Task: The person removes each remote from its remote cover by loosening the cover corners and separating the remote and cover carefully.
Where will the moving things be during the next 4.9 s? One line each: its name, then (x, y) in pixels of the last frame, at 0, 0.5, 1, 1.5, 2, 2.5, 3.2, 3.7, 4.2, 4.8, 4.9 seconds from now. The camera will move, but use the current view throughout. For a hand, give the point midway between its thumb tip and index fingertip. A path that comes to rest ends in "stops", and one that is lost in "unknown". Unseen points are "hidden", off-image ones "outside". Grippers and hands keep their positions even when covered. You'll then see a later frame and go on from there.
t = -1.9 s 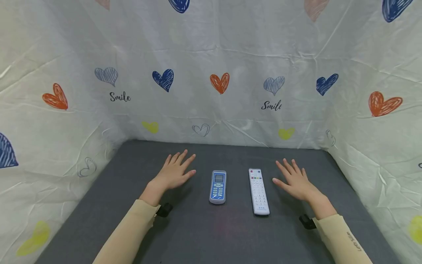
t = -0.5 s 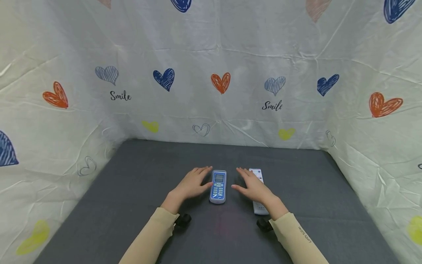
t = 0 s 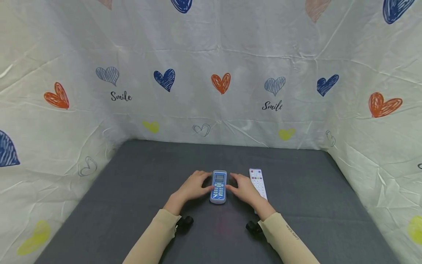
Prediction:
small white remote with blue face: (218, 186) (219, 187) (219, 187) (219, 185) (218, 181) (219, 175) (219, 172) (219, 171) (218, 171) (218, 175) (218, 176)
short translucent remote cover: (218, 188) (219, 188) (219, 188) (219, 187) (218, 182) (219, 177) (219, 173) (219, 172) (218, 171) (218, 175) (218, 177)
left hand: (201, 178) (202, 181) (204, 181) (203, 180) (202, 175) (202, 173) stops
right hand: (215, 178) (212, 180) (212, 181) (213, 180) (213, 175) (213, 172) (213, 169) (213, 168) (216, 167) (214, 169) (213, 169)

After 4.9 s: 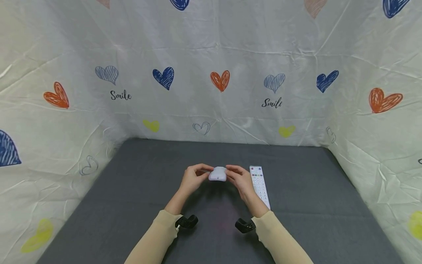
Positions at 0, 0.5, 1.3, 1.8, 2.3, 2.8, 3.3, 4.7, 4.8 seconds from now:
small white remote with blue face: (218, 174) (219, 178) (218, 182) (218, 185) stops
short translucent remote cover: (218, 175) (219, 179) (218, 184) (218, 186) stops
right hand: (213, 167) (213, 170) (212, 174) (211, 177) stops

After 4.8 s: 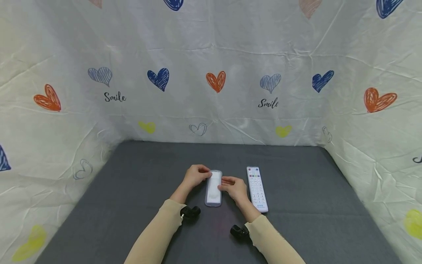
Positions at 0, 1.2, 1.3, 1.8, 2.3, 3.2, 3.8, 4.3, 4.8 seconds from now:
small white remote with blue face: (214, 188) (215, 181) (215, 181) (215, 180) (215, 181) (215, 182) stops
right hand: (207, 180) (210, 174) (210, 173) (210, 171) (210, 169) (209, 163) (207, 165) stops

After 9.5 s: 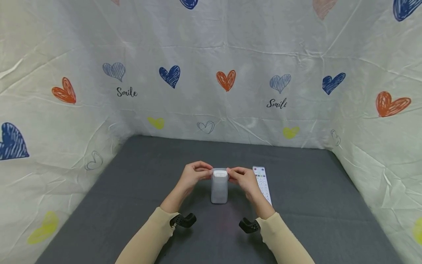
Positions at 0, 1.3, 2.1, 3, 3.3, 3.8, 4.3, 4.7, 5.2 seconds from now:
small white remote with blue face: (220, 186) (219, 177) stops
short translucent remote cover: (220, 187) (219, 178) stops

